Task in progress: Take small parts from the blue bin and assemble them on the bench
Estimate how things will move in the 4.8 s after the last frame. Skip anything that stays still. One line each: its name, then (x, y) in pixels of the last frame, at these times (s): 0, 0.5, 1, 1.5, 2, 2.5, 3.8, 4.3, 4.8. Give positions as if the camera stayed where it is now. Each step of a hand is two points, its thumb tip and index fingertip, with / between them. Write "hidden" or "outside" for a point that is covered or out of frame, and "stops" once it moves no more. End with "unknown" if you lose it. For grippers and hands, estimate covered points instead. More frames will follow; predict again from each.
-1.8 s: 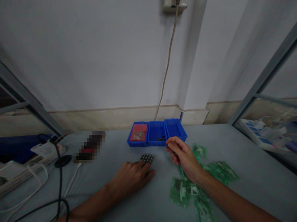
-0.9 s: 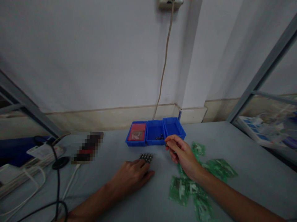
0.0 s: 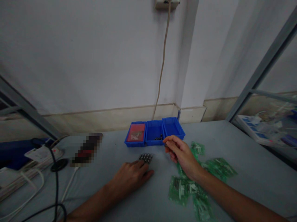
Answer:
right hand: (166, 140)/(164, 142) (166, 140)/(164, 143) (164, 142)/(163, 140) (166, 140)/(163, 142) (166, 141)/(163, 142) (166, 141)/(163, 142) (161, 148)/(161, 143) stops

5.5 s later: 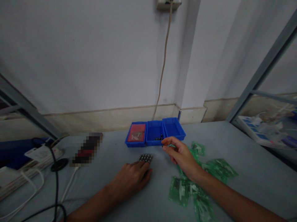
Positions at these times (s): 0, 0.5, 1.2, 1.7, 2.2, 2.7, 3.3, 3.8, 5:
small dark metal part: (162, 146) (163, 145) (166, 146) (167, 141) (163, 146) (165, 145) (166, 145) (163, 145) (166, 147)
right hand: (163, 146)/(163, 144) (164, 146)/(163, 144) (166, 142)/(162, 144) (166, 143)/(166, 139) (163, 147)/(163, 142) (167, 142)/(163, 142) (167, 142)/(164, 141) (163, 147)/(164, 143) (167, 142)/(163, 144)

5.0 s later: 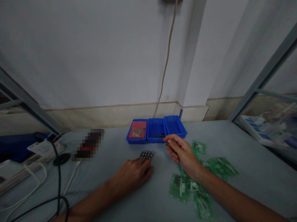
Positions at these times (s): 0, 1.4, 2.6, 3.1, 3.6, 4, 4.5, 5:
small dark metal part: (168, 144) (163, 144) (165, 142) (163, 147) (164, 146) (165, 147) (161, 148) (167, 141)
right hand: (168, 139)/(164, 141) (164, 145)/(164, 143) (166, 142)/(163, 140) (162, 149)/(161, 146) (165, 143)/(162, 143) (166, 143)/(162, 144) (161, 151)/(158, 145) (168, 142)/(166, 143)

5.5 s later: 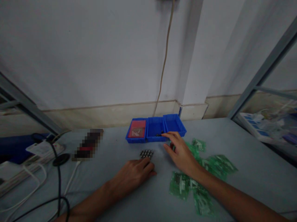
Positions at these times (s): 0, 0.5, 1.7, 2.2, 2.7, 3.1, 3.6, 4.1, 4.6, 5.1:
small dark metal part: hidden hidden (160, 153) (161, 150) (162, 148) stops
left hand: (155, 173)/(151, 172) (152, 172)/(152, 171) (151, 168)/(147, 170) stops
right hand: (166, 144)/(161, 135) (164, 146)/(161, 140) (161, 156)/(160, 156) (162, 150)/(162, 149) (163, 148)/(161, 147) (163, 147)/(161, 147) (163, 147)/(161, 147) stops

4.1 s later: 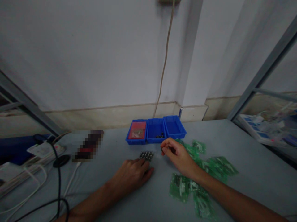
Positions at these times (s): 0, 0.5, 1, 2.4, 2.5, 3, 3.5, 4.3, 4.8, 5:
right hand: (163, 148)/(161, 148) (163, 148)/(162, 149) (163, 146)/(162, 148) (166, 142)/(164, 144) stops

